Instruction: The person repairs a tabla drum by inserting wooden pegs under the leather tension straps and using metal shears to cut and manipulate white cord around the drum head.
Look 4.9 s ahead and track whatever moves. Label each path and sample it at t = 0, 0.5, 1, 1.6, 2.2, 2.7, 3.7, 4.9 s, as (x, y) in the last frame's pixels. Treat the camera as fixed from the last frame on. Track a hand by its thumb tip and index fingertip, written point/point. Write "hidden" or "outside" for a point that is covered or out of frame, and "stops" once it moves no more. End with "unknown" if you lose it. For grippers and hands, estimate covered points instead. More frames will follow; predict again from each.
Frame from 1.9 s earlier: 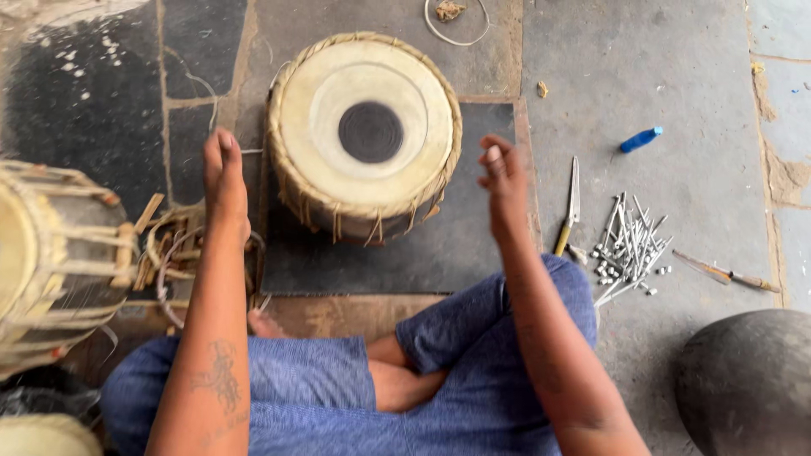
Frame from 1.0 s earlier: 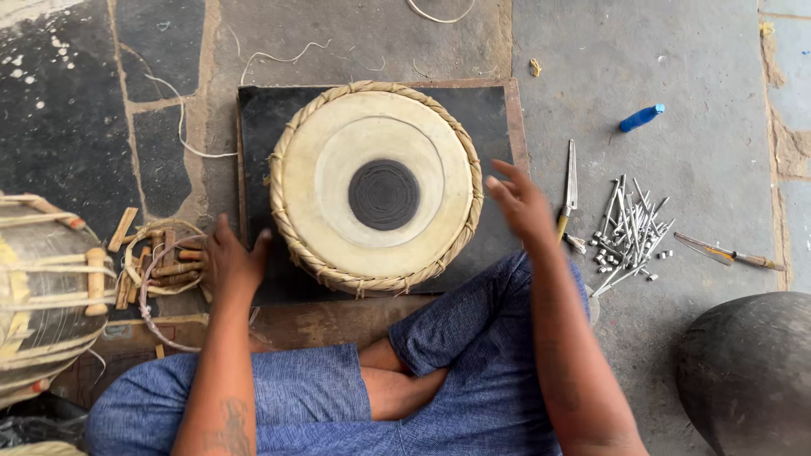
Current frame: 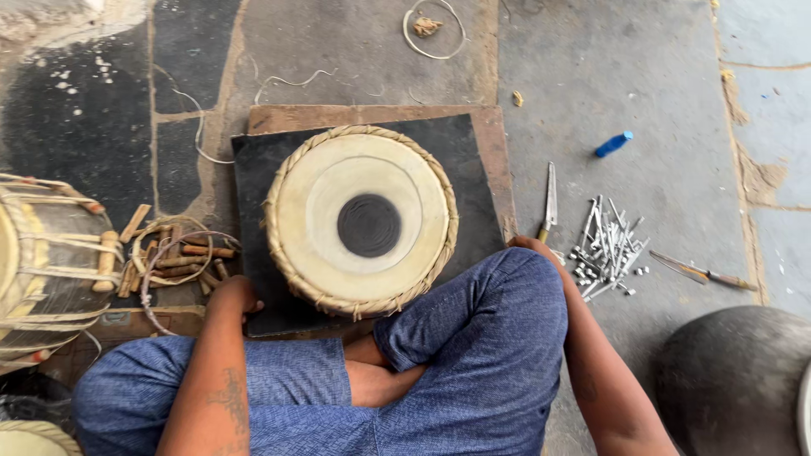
tabla drum with braided rim and cream head: (361, 220) (351, 201) (353, 195) (352, 190) (360, 195) (364, 201) (326, 212) (364, 245)
black rectangular slab: (370, 223) (361, 202) stops
long knife with yellowish handle: (550, 213) (544, 207) (547, 198) (571, 307) (588, 293) (574, 306) (565, 290) hidden
left hand: (265, 306)/(252, 309) (269, 206)/(255, 179) (287, 234)/(252, 202) (275, 231)/(241, 205) (278, 236)/(242, 207) (279, 237)/(243, 209) (250, 239)/(219, 207) (179, 369)/(161, 377)
right hand: (508, 257)/(506, 250) (546, 226)/(549, 221) (536, 218)/(553, 200) (574, 322)/(571, 323) (588, 310)/(587, 303) (570, 310)/(579, 321) (570, 321)/(568, 299) (461, 318)/(459, 303)

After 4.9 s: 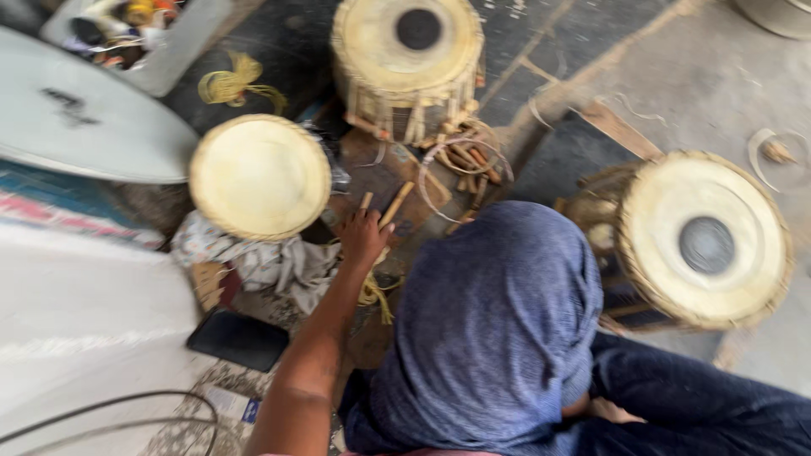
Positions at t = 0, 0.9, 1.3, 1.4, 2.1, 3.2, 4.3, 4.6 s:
tabla drum with braided rim and cream head: (691, 241) (691, 241) (691, 241) (691, 241) (690, 219) (636, 196) (622, 235) (605, 246)
long knife with yellowish handle: hidden hidden hidden hidden outside (733, 207) (756, 245) (740, 263)
thin flat bamboo strip: (365, 205) (540, 101) (535, 70) (539, 73) hidden hidden (530, 233) (491, 226)
left hand: (382, 219)/(371, 214) (520, 106)/(520, 86) (535, 90)/(532, 79) (548, 101)/(546, 87) (633, 202)/(651, 195) (643, 236)/(648, 217) (585, 173)/(557, 178) (523, 189)/(518, 162)
right hand: (594, 368)/(598, 357) outside outside outside outside (695, 221)/(721, 238) (718, 237)/(712, 262) (710, 246)/(706, 271)

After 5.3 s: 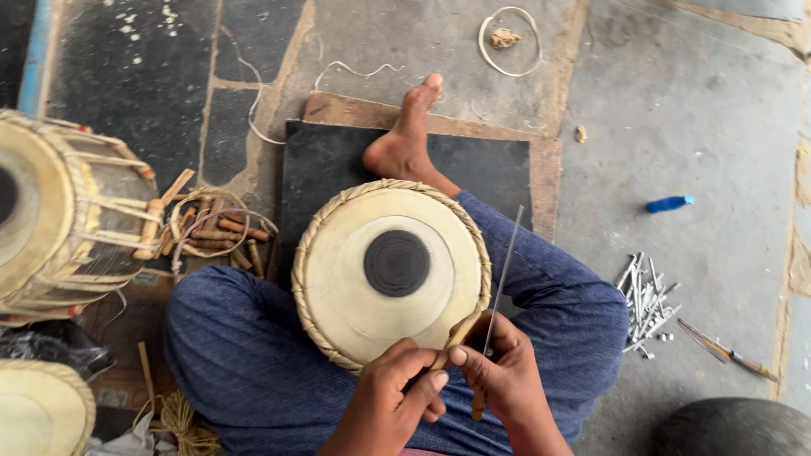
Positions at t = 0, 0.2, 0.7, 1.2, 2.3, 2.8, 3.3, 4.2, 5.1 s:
tabla drum with braided rim and cream head: (392, 275) (392, 275) (391, 274) (391, 279) (385, 276) (384, 283) (374, 274) (370, 269) (372, 268)
long knife with yellowish handle: (495, 310) (555, 251) (500, 186) (501, 196) (524, 254) (509, 260) (515, 267) (473, 290) (479, 320)
thin flat bamboo strip: (454, 342) (515, 308) (495, 235) (499, 244) (406, 281) (400, 269) (343, 275) (340, 278) (341, 269)
left hand: (440, 376)/(443, 368) (428, 357)/(416, 326) (424, 379)/(388, 306) (426, 380)/(394, 301) (409, 303)/(403, 297) (400, 281)/(418, 260) (412, 256)/(414, 237) (414, 260)/(416, 236) (417, 260)/(418, 246)
right hand: (464, 348)/(466, 323) (534, 269)/(531, 271) (490, 203)/(484, 203) (491, 211)/(487, 213) (475, 283)/(498, 261) (466, 285)/(484, 263) (520, 294)/(509, 278) (491, 322)/(499, 314) (498, 364)/(509, 359)

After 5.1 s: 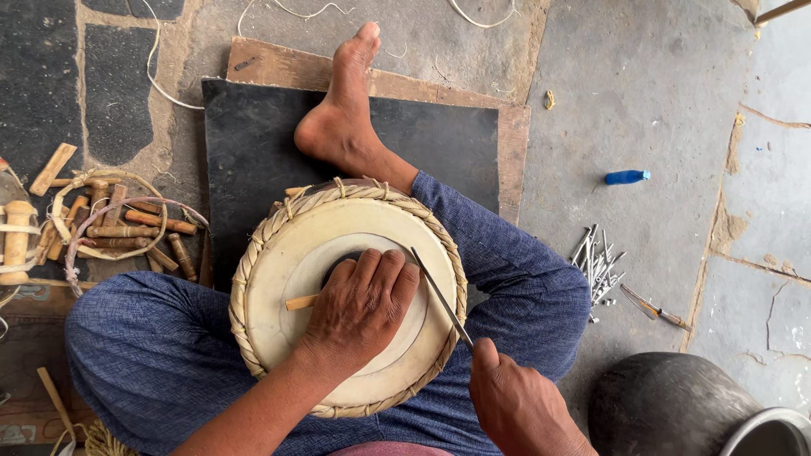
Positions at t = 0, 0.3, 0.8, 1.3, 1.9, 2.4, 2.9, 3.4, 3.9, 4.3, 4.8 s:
long knife with yellowish handle: (459, 327) (459, 342) (488, 319) (465, 317) (455, 323) (490, 339) (497, 286) (464, 310) (441, 286) (440, 296) (442, 307)
thin flat bamboo strip: (310, 300) (309, 296) (310, 293) (306, 294) (312, 295) (316, 287) (313, 295) (307, 281) (307, 279) (308, 276) (312, 270)
left hand: (401, 285)/(403, 268) (402, 289)/(403, 271) (403, 279)/(418, 261) (412, 283)/(415, 268) (416, 283)/(415, 269) (421, 285)/(418, 270) (413, 268)/(412, 255) (409, 271)/(409, 263) stops
right hand: (478, 375)/(490, 370) (479, 387)/(490, 393) (487, 350)/(495, 354) (474, 352)/(484, 345) (469, 368)/(485, 368) (483, 381)/(496, 388) (491, 318)/(482, 304) (472, 338)/(468, 278) (465, 344)/(450, 285) (463, 356)/(451, 294) (462, 372)/(454, 307)

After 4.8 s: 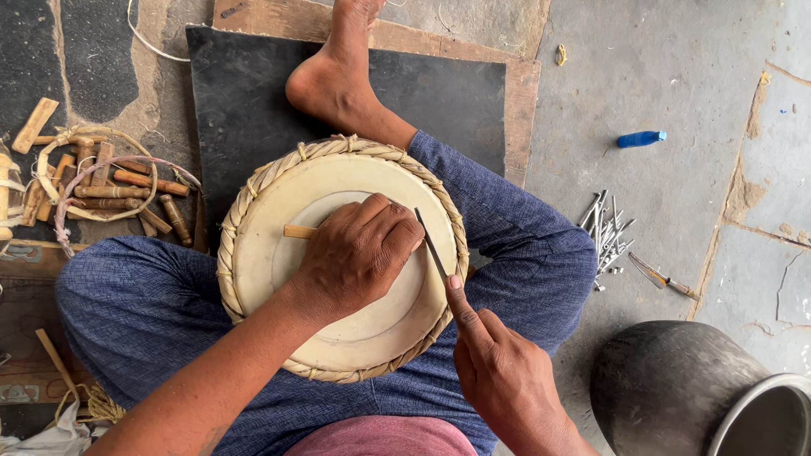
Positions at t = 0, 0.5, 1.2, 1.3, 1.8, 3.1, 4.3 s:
tabla drum with braided rim and cream head: (342, 258) (342, 258) (356, 272) (359, 270) (355, 262) (351, 254) (366, 253)
long knife with yellowish handle: (444, 276) (443, 296) (484, 263) (487, 276) (454, 249) (454, 288) (551, 296)
thin flat bamboo strip: (308, 233) (314, 225) (317, 247) (318, 243) (316, 243) (323, 222) (369, 223)
left hand: (412, 236)/(410, 232) (418, 241)/(413, 233) (420, 233)/(419, 229) (420, 234)/(421, 232) (423, 238)/(424, 225) (424, 238)/(423, 225) (417, 199)/(402, 200)
right hand: (462, 341)/(455, 276) (454, 361)/(455, 297) (493, 291)/(497, 229) (497, 303)/(493, 244) (483, 303)/(466, 245) (463, 353)/(467, 287) (546, 309)/(548, 318)

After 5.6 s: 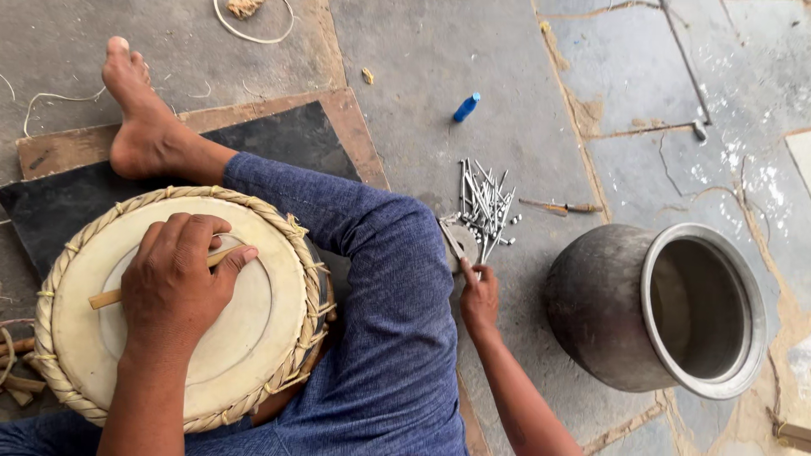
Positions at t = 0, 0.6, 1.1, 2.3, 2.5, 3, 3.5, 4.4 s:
tabla drum with braided rim and cream head: (180, 308) (199, 307) (192, 307) (212, 313) (208, 318) (205, 315) (204, 316) (198, 319)
long knife with yellowish handle: (460, 256) (480, 244) (481, 272) (450, 248) (369, 283) (341, 298) (341, 304) (365, 268)
thin flat bamboo strip: (167, 275) (183, 275) (177, 278) (163, 301) (159, 307) (158, 307) (158, 305) (165, 295)
left hand: (253, 254)/(223, 232) (262, 252)/(229, 234) (262, 256)/(229, 238) (271, 260)/(262, 243) (274, 265)/(264, 252) (270, 269)/(261, 257) (265, 264)/(262, 256) (268, 255)/(257, 254)
right hand: (474, 286)/(466, 263) (479, 252)/(487, 260) (488, 288)/(484, 267) (465, 282)/(448, 247) (369, 332)/(360, 288) (340, 300)/(333, 279) (341, 309)/(333, 297) (363, 279)/(368, 256)

